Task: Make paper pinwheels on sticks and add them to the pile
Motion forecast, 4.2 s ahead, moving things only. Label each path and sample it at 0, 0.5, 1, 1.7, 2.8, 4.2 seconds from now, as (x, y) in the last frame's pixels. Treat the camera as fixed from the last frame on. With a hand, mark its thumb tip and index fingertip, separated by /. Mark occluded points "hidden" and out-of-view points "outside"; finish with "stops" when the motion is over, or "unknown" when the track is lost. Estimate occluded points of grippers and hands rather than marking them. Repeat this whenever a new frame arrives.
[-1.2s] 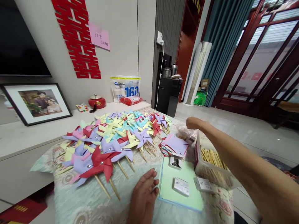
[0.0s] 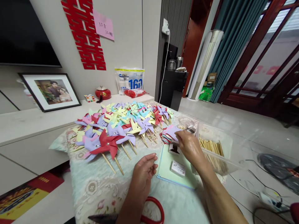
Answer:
purple paper square: (172, 132) (172, 132) (175, 131) (174, 130) (175, 122) (180, 129)
red paper square: hidden hidden hidden hidden (169, 132) (154, 143)
left hand: (156, 159)/(155, 156) (158, 160)/(157, 156) (159, 160)/(158, 157) (160, 160)/(159, 157) (157, 159)/(157, 156) (154, 151)/(151, 144)
right hand: (179, 137)/(174, 137) (171, 137)/(168, 140) (172, 140)/(169, 140) (172, 139)/(169, 140) (175, 138)/(178, 123) (182, 137)/(183, 125)

